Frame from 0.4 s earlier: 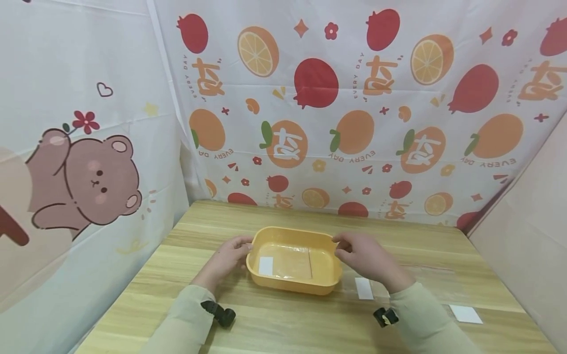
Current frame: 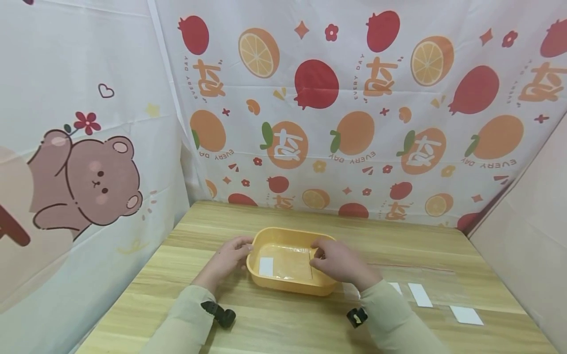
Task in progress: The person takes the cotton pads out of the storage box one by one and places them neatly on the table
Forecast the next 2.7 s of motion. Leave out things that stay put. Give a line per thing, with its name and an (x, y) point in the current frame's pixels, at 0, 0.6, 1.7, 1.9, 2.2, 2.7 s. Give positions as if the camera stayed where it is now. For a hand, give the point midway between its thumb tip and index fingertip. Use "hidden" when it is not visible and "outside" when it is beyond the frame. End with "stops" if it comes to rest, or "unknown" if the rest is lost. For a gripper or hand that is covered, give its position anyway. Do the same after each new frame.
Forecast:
right hand: (296, 256) (288, 263) (296, 273) (294, 268) (285, 259) unknown

